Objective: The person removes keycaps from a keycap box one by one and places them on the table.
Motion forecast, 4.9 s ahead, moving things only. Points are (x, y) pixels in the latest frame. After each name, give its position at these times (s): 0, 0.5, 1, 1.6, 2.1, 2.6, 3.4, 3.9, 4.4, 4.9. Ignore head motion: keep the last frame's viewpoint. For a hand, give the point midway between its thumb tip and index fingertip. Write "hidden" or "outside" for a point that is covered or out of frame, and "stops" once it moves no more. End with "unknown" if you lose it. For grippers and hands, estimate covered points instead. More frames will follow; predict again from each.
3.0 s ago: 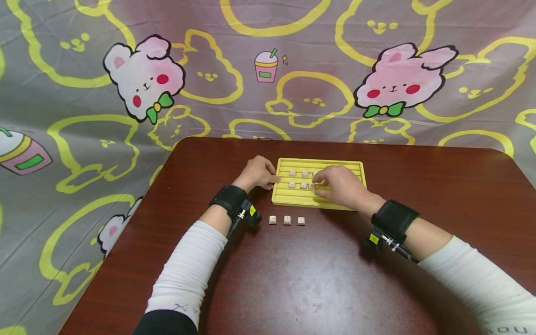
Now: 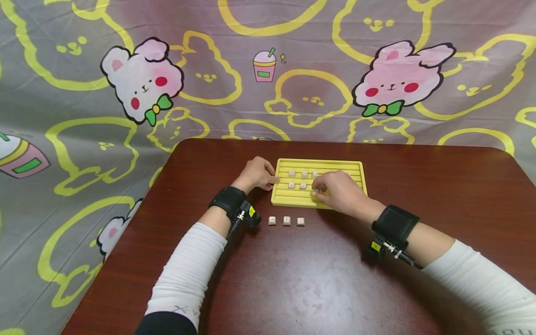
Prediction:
small white keycap: (315, 194) (315, 201) (315, 209) (314, 216) (313, 219) stops
right hand: (299, 193) (299, 201) (299, 207) (298, 214) (297, 217) (297, 219) (297, 220) (297, 220) (298, 217) (298, 199)

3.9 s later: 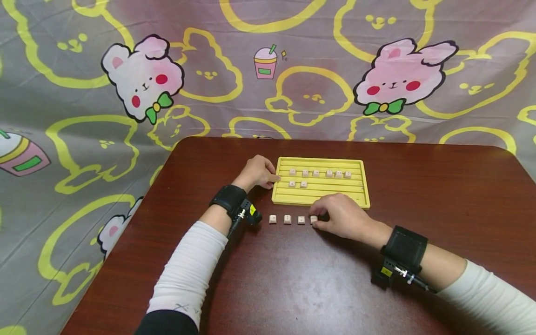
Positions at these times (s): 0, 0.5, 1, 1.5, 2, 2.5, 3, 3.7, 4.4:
right hand: (298, 218) (299, 215) (298, 198) (295, 189) (293, 186) (289, 184) stops

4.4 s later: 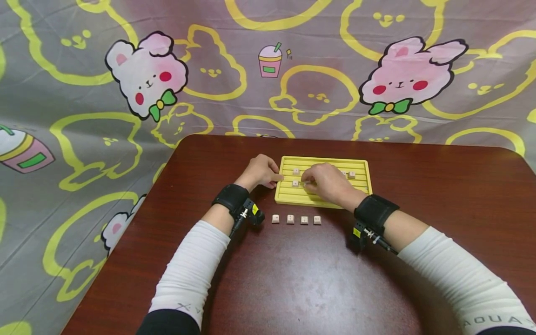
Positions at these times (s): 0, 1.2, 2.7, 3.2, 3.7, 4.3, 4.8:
small white keycap: (307, 184) (311, 194) (326, 216) (328, 218) stops
right hand: (290, 185) (294, 197) (307, 214) (310, 217) stops

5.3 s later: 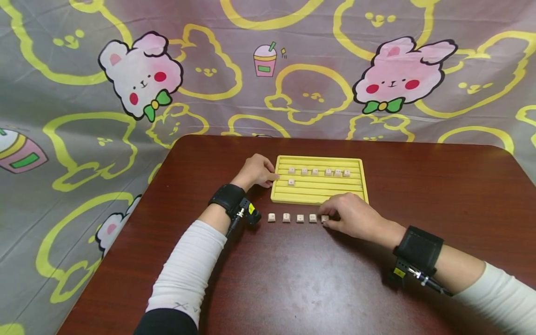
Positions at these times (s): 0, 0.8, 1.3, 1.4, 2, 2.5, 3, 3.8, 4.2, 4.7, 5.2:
right hand: (308, 218) (306, 209) (299, 198) (297, 196) (287, 190) (279, 187) (276, 185) (275, 184) (276, 183) (277, 183) (282, 184)

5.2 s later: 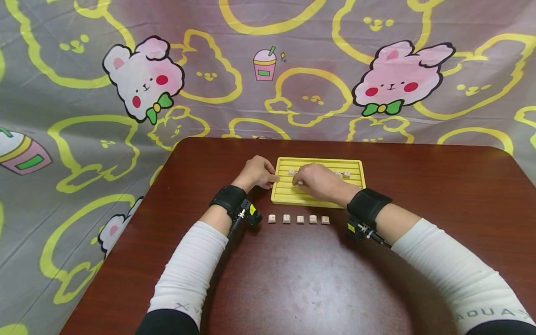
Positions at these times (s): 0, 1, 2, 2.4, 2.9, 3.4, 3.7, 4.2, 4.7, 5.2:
small white keycap: (300, 183) (318, 192) (330, 203) (333, 207) (337, 214) (339, 220) stops
right hand: (283, 186) (301, 194) (313, 205) (317, 210) (320, 215) (321, 220) stops

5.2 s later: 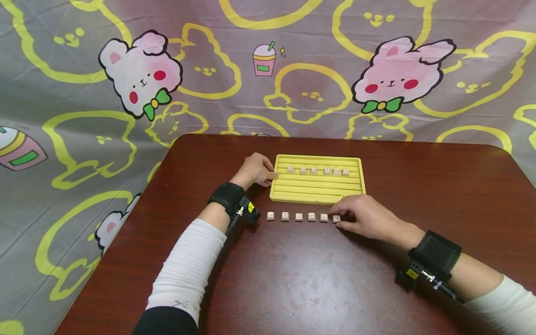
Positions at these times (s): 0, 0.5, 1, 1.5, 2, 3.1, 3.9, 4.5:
right hand: (319, 219) (328, 210) (335, 192) (333, 180) (330, 174) stops

